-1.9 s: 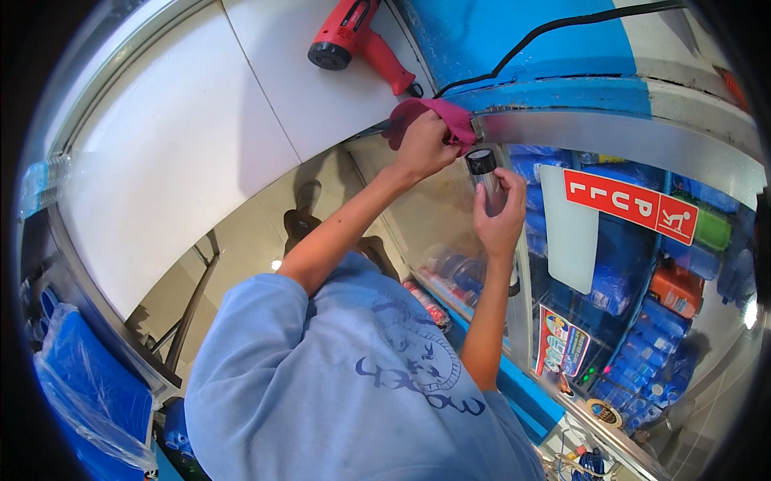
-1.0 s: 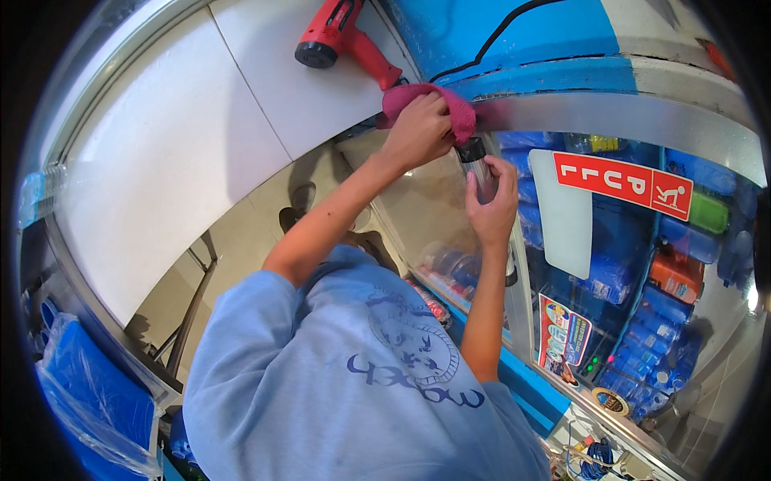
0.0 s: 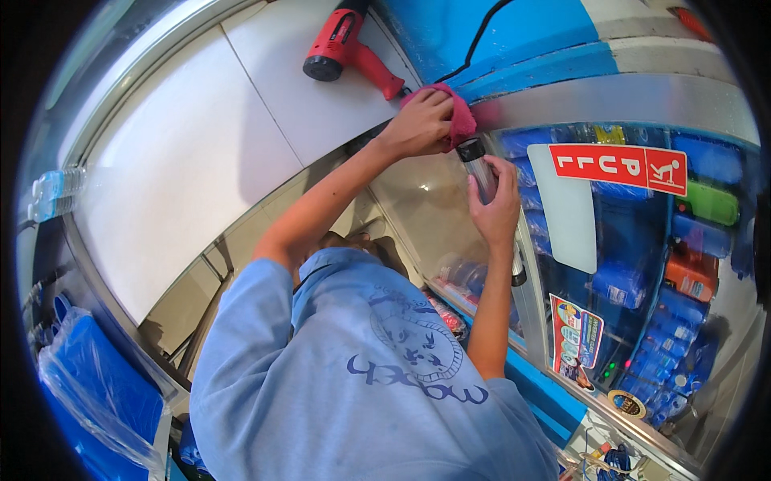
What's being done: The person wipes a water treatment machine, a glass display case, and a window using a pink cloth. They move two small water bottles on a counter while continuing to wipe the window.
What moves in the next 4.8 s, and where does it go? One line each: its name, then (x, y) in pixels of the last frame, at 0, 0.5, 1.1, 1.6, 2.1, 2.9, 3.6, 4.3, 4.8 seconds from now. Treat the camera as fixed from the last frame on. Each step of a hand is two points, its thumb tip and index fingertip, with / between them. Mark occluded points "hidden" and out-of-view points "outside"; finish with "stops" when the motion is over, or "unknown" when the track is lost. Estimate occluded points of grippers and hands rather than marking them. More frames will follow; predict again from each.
pink cloth: (448, 108) (439, 114) (449, 113) (443, 114) (412, 165) (437, 142) (450, 132) (461, 135) (485, 129)
left hand: (445, 139)/(451, 127) (447, 130)/(453, 115) (442, 137)/(453, 126) (446, 127)/(456, 112) (417, 173)/(432, 158) (435, 160)/(437, 162) (450, 140)/(468, 139) (448, 166)/(466, 149) (474, 176)/(490, 156)

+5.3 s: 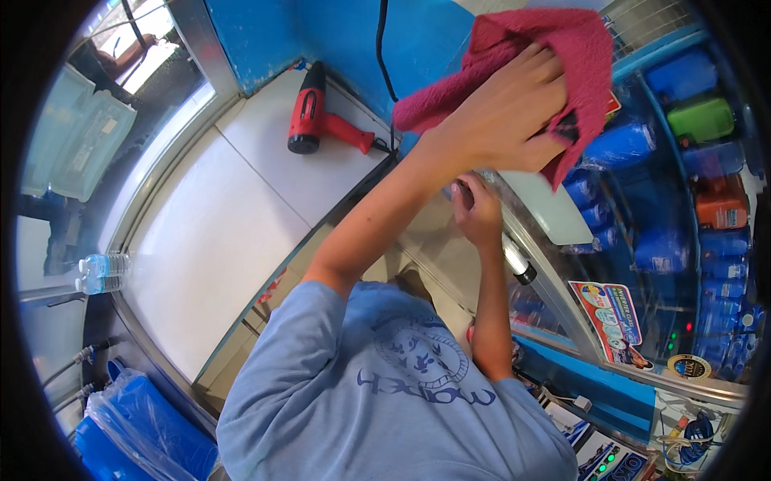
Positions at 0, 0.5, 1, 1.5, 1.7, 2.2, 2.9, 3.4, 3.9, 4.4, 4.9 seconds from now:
pink cloth: (542, 66) (461, 137) (519, 40) (444, 111) (436, 119) (470, 72) outside hidden hidden hidden (503, 26)
left hand: (547, 147)/(551, 108) (465, 188)/(475, 153) (598, 47)/(588, 12) (458, 148)/(467, 119) (451, 157)/(451, 126) (488, 88)/(483, 63) unknown
right hand: (458, 191)/(458, 178) (451, 198)/(458, 175) (455, 185)/(456, 173) (454, 188)/(456, 177) (454, 188)/(457, 178) (448, 188)/(450, 179) (434, 192)/(437, 180) (427, 194)/(431, 183) (422, 194)/(426, 183) (425, 194)/(431, 185) (428, 193)/(430, 185)

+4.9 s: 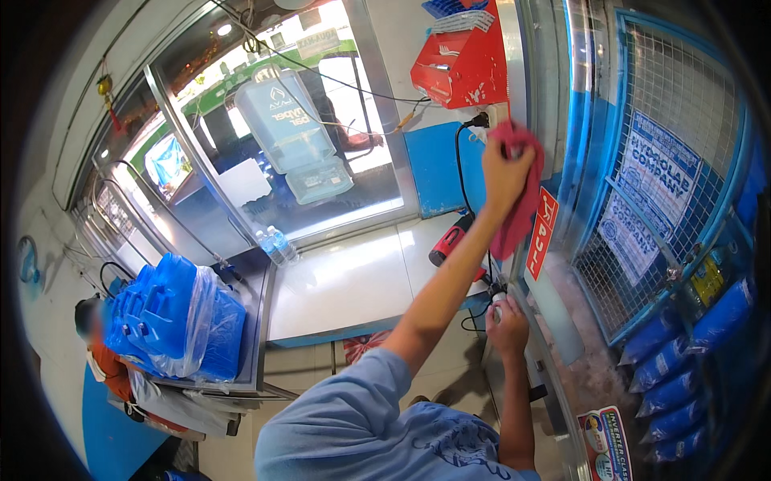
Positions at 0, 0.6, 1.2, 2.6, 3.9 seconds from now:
pink cloth: (520, 180) (514, 168) (519, 108) (382, 279) (365, 213)
left hand: (529, 149)/(517, 135) (523, 130)/(515, 120) (505, 43)/(494, 52) (341, 305)/(355, 299) (310, 332)/(311, 333)
right hand: (492, 309)/(497, 306) (489, 308)/(495, 307) (500, 307)/(504, 296) (395, 289)/(394, 272) (366, 218)/(357, 214)

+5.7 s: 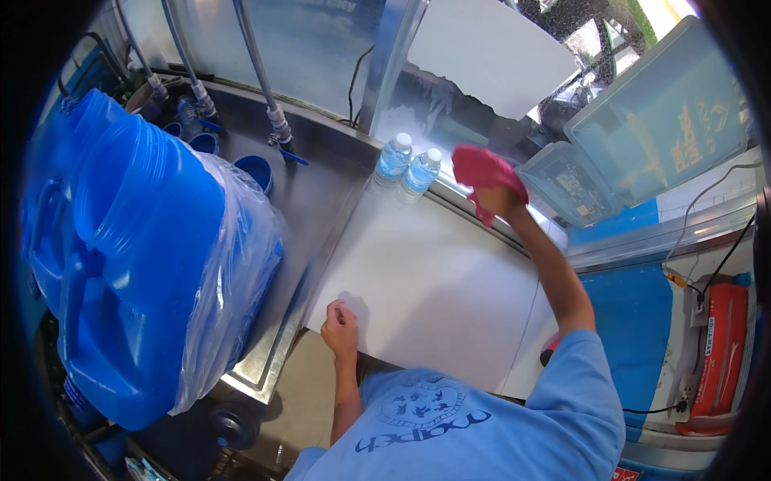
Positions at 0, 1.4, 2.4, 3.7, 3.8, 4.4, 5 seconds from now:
pink cloth: (487, 176) (601, 110) (594, 116) (547, 92) (532, 87) (420, 164) (477, 67)
small water bottle: (392, 162) (391, 155) (394, 153) (373, 222) stops
small water bottle: (419, 176) (417, 165) (423, 169) (403, 239) (402, 241) (406, 235) (413, 236)
left hand: (343, 306)/(344, 302) (424, 175)/(377, 157) (435, 179)/(412, 156) (413, 243)/(398, 216) (412, 248)/(397, 222) (416, 245)/(398, 216) (424, 253)/(405, 218)
right hand: (469, 185)/(468, 170) (591, 113)/(589, 94) (582, 115)/(580, 99) (526, 100)/(528, 95) (511, 97)/(514, 93) (406, 173)/(404, 161) (449, 72)/(445, 70)

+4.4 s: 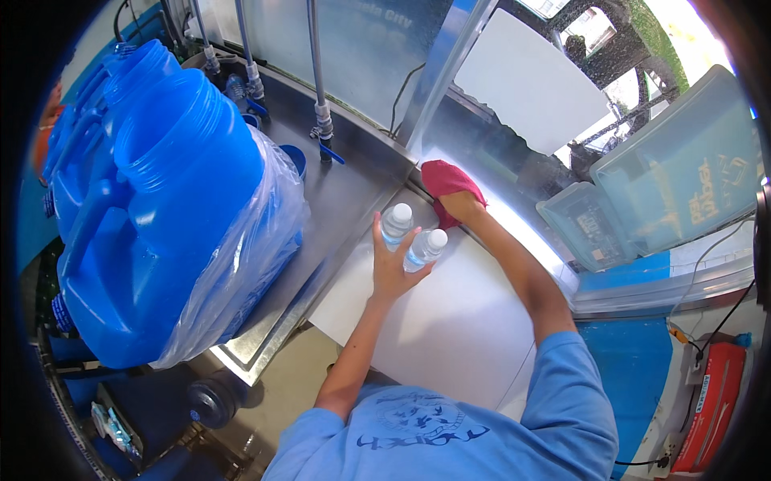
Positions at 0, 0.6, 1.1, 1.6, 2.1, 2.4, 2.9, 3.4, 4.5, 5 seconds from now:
pink cloth: (449, 186) (518, 100) (456, 183) (595, 205) (620, 173) (567, 168) (535, 189) (565, 109) (537, 238) (642, 176)
left hand: (431, 262)/(420, 230) (438, 271)/(426, 233) (431, 270)/(423, 234) (423, 267)/(411, 235) (427, 261)/(406, 232) (427, 262)/(403, 235) (431, 284)/(391, 260) (426, 273)/(401, 250) (412, 277)/(393, 248) (425, 271)/(412, 240)
right hand: (434, 192)/(434, 180) (491, 101)/(488, 99) (444, 195)/(442, 186) (579, 206)/(579, 193) (631, 135)/(626, 129) (545, 153)/(541, 158) (523, 178)/(521, 161) (557, 59)/(560, 54) (532, 240)/(527, 226) (629, 162)/(631, 152)

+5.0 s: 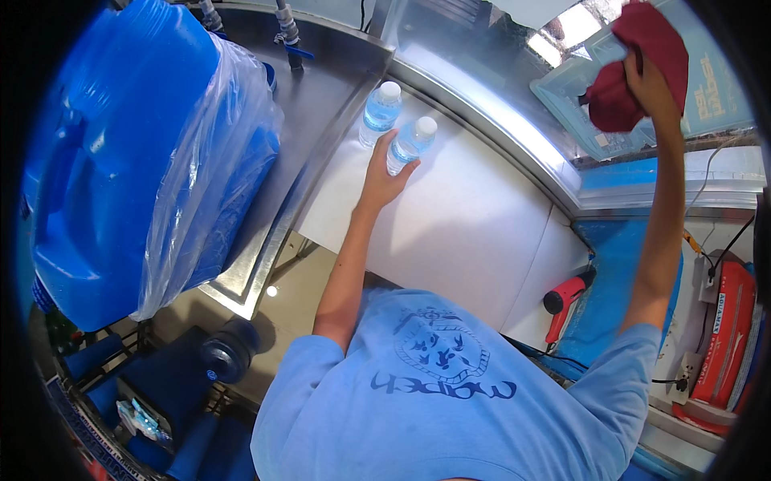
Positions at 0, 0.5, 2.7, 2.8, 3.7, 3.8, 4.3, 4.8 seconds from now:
pink cloth: (642, 66) hidden hidden hidden (622, 95) (621, 53) (430, 18) (414, 64)
left hand: (417, 163)/(398, 131) (423, 172)/(408, 136) (389, 127)/(369, 99) (392, 126)/(372, 98) (395, 132)/(374, 110) (394, 134)/(373, 113) (394, 139)/(372, 111) (393, 142)/(370, 112)

